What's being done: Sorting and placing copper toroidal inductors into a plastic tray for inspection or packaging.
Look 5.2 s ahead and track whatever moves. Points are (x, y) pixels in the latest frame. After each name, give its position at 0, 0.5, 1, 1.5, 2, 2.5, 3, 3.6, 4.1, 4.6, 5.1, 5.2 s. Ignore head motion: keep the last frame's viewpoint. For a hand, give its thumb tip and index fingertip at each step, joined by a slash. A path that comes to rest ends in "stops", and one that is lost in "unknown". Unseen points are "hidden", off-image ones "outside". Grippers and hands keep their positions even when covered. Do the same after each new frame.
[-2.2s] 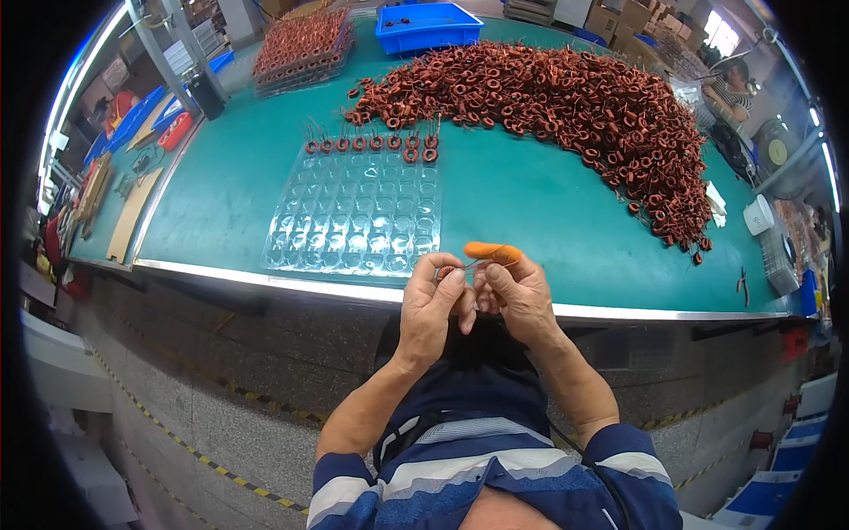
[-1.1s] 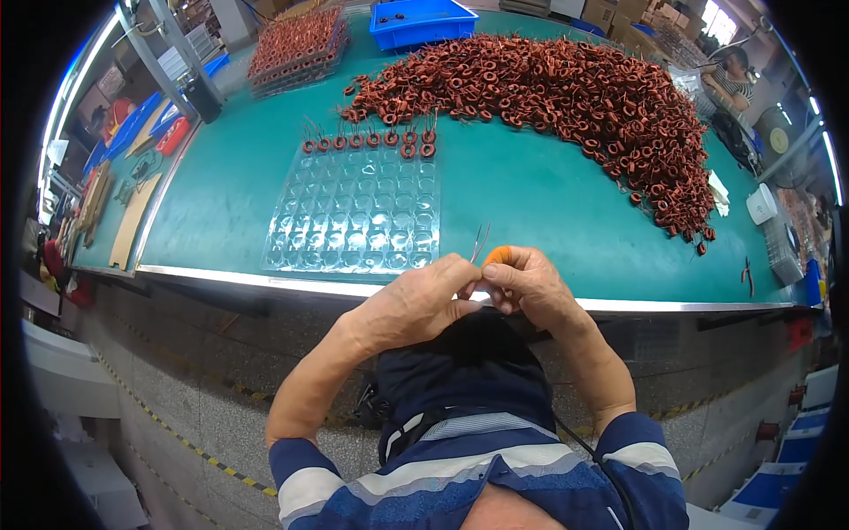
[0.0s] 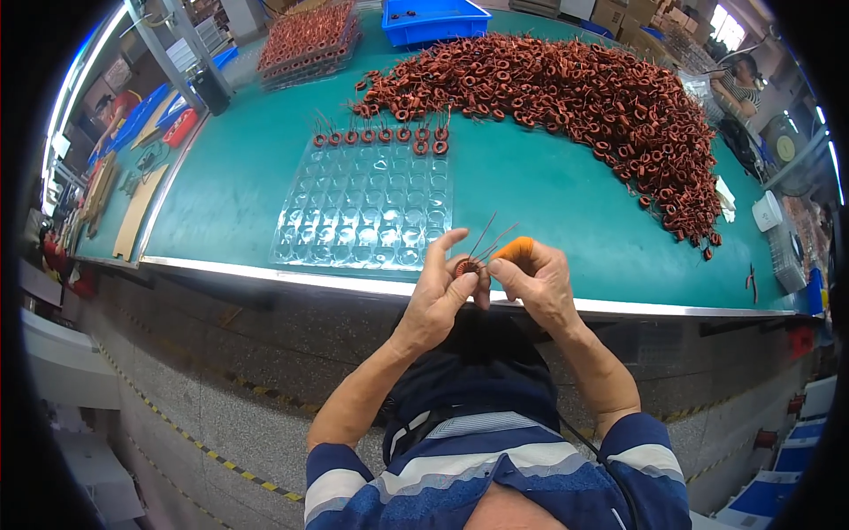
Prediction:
copper toroidal inductor: (468, 270) (460, 268) (460, 280) (457, 274) (411, 136) (401, 147) stops
copper toroidal inductor: hidden hidden hidden hidden hidden hidden (522, 117) (500, 193) (465, 235) (466, 251) (483, 261) (483, 261)
left hand: (472, 274)/(474, 246) (467, 263)/(478, 256) (470, 278)/(467, 260) (472, 276)/(469, 264) (442, 255)/(436, 232) (443, 255)/(438, 236) (443, 256)/(438, 238) (489, 231)/(477, 200) (458, 234)/(480, 219) (479, 258)/(476, 242) (496, 268)/(493, 249) (500, 269)/(494, 245)
right hand: (494, 262)/(492, 270) (485, 254)/(487, 231) (490, 266)/(497, 241) (479, 257)/(480, 250) (412, 126)/(414, 122) (510, 104)/(522, 93) (530, 117)/(529, 110) (504, 197)/(512, 163) (496, 217)/(495, 191) (503, 240)/(483, 219) (497, 241)/(493, 237) (499, 243)/(498, 237)

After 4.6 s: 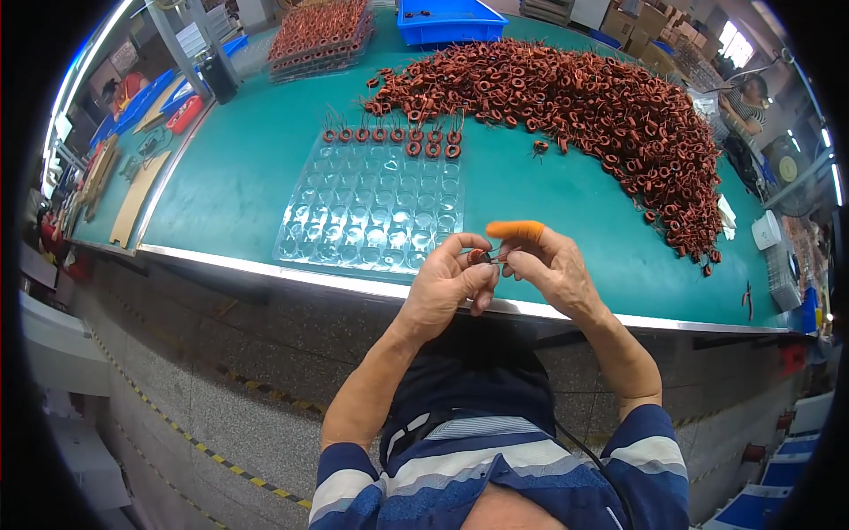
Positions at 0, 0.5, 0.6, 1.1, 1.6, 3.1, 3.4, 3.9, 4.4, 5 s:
copper toroidal inductor: (479, 258) (496, 268) (497, 269) (484, 266) (477, 263) (486, 284) (486, 282) (504, 287) (498, 291) (474, 284)
left hand: (491, 265)/(488, 250) (508, 276)/(505, 257) (512, 278)/(506, 254) (498, 270)/(499, 252) (490, 263)/(489, 256) (491, 285)/(495, 275) (490, 281)/(495, 271) (500, 294)/(500, 274) (499, 311)/(490, 292) (478, 284)/(485, 269)
right hand: (517, 250)/(497, 227) (511, 250)/(505, 245) (512, 252)/(511, 245) (517, 258)/(523, 254) (510, 251)/(515, 249) (512, 271)/(503, 269) (520, 268)/(521, 251) (515, 272)/(503, 288) (508, 282)/(504, 296) (497, 272)/(486, 266)

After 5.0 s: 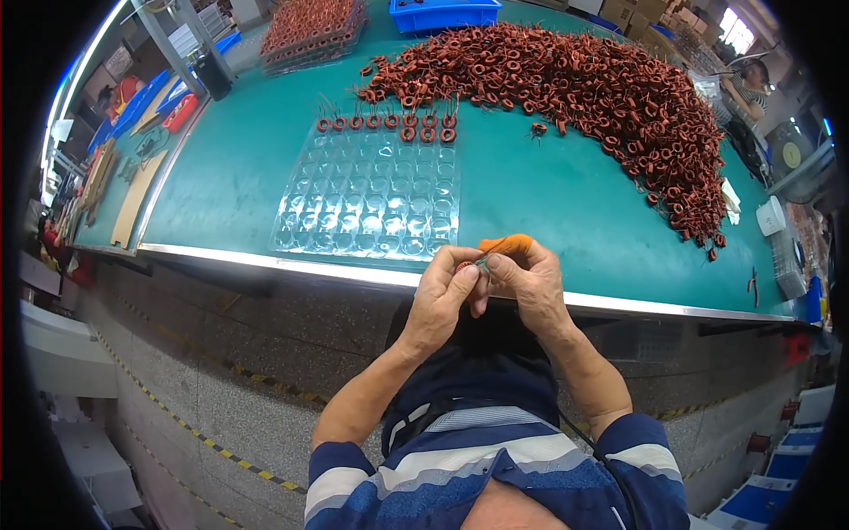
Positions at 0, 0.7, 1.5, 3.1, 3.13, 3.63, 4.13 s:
copper toroidal inductor: (467, 268) (382, 162) (381, 135) stops
copper toroidal inductor: (539, 130) (539, 130) (539, 130) (494, 225) (495, 223) (504, 204) (497, 211)
left hand: (474, 269)/(482, 254) (387, 154)/(388, 154) (383, 129)/(379, 121) (512, 239)/(502, 202) (512, 238)/(503, 201) (518, 214)/(514, 185) (512, 220)/(511, 196)
right hand: (494, 256)/(482, 250) (527, 252)/(525, 241) (541, 192)/(536, 172) (509, 203)/(510, 197) (510, 202)/(512, 196) (528, 201)/(539, 195) (542, 196)/(527, 198)

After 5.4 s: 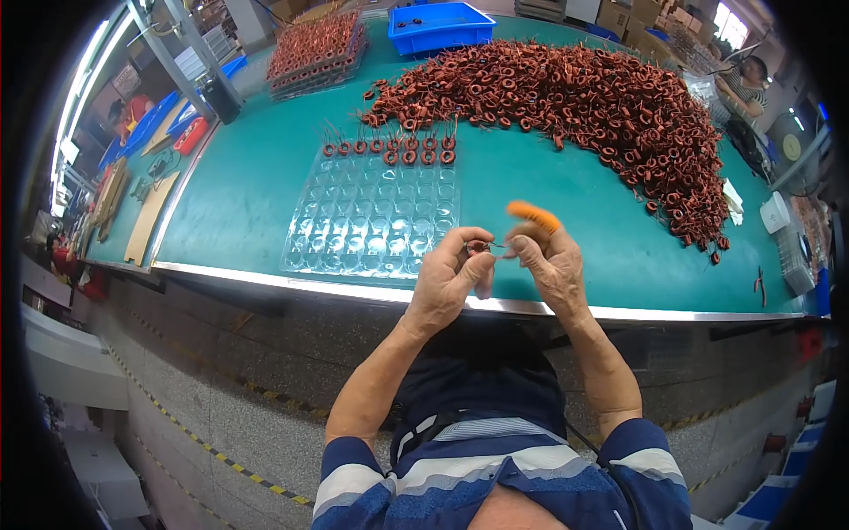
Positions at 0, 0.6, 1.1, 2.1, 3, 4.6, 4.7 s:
copper toroidal inductor: (478, 248) (479, 252) (491, 255) (485, 272) (477, 264) (371, 156) (371, 156)
left hand: (487, 254)/(487, 239) (490, 253)/(493, 244) (499, 258)/(491, 244) (487, 280)/(494, 260) (489, 263)/(489, 256) (374, 165)/(374, 155) (378, 168)/(379, 158)
right hand: (517, 233)/(515, 216) (508, 253)/(501, 242) (517, 244)/(503, 262) (514, 257)/(510, 270) (497, 245)/(490, 244) (569, 148)/(571, 143) (568, 146)/(571, 141)

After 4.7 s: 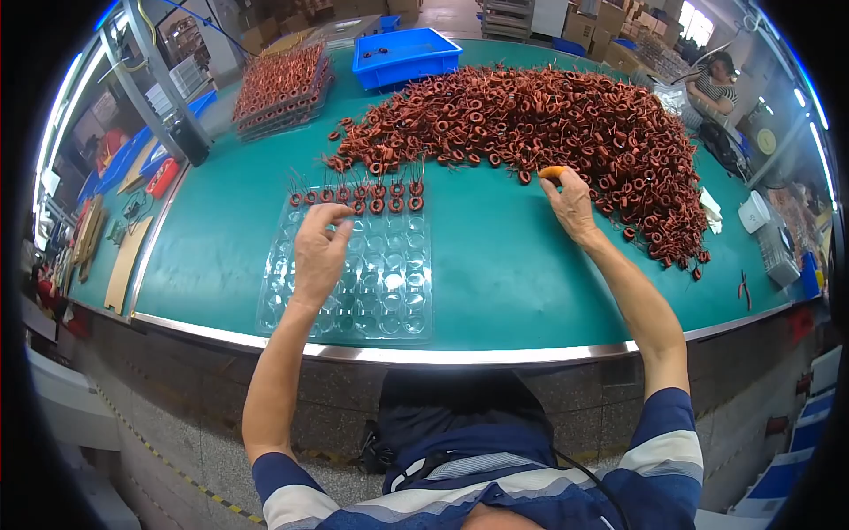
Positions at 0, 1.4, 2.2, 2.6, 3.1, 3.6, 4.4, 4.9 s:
copper toroidal inductor: hidden (497, 243) (496, 256) (489, 257) (473, 252) (461, 246) (459, 251) (466, 263)
copper toroidal inductor: hidden (491, 225) (528, 200) (549, 206) stops
left hand: (348, 222)/(347, 211) (501, 235)/(500, 233) (502, 256)/(501, 244) (499, 266)/(498, 249) (485, 252)/(481, 235) (476, 242)/(475, 238) (473, 255)/(469, 239) (475, 260)/(482, 260)
right hand: (543, 180)/(545, 174) (515, 213)/(511, 212) (535, 201)/(535, 191) (508, 231)/(497, 238) (495, 250)/(498, 244) (502, 233)/(495, 232) (505, 228)/(489, 247) (498, 231)/(492, 243)

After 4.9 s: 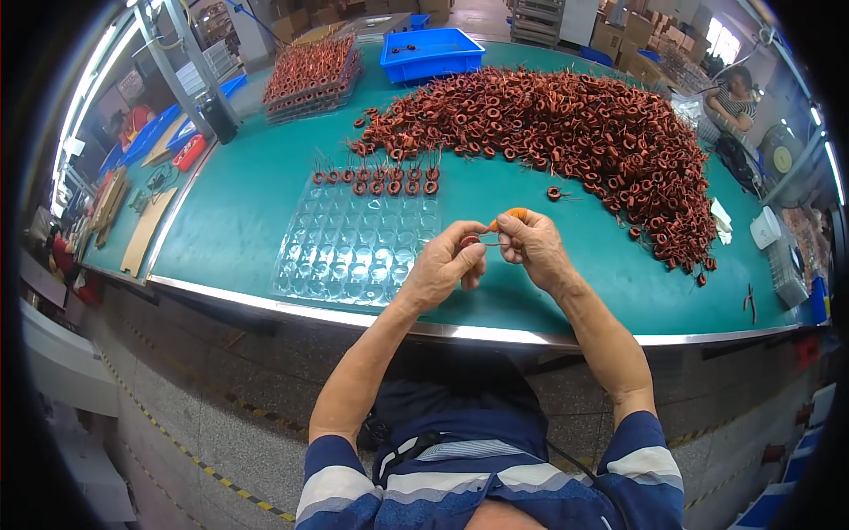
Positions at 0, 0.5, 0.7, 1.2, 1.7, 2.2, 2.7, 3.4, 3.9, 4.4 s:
copper toroidal inductor: (470, 242) (459, 245) (467, 250) (450, 243) (474, 253) (469, 252) (467, 242) (496, 225) (492, 236) (339, 187)
left hand: (478, 238)/(485, 241) (471, 242)/(475, 240) (479, 249)/(481, 248) (464, 238)/(465, 239) (480, 267)/(487, 234) (481, 274)/(467, 251) (477, 243)/(475, 223) (482, 236)/(494, 239) (475, 247)/(482, 247) (342, 185)/(342, 185)
right hand: (502, 214)/(496, 226) (491, 227)/(489, 230) (501, 222)/(490, 224) (497, 222)/(489, 240) (487, 236)/(486, 250) (483, 242)/(486, 250) (488, 232)/(483, 229) (512, 213)/(490, 214) (500, 214)/(487, 221) (547, 199)/(548, 189)

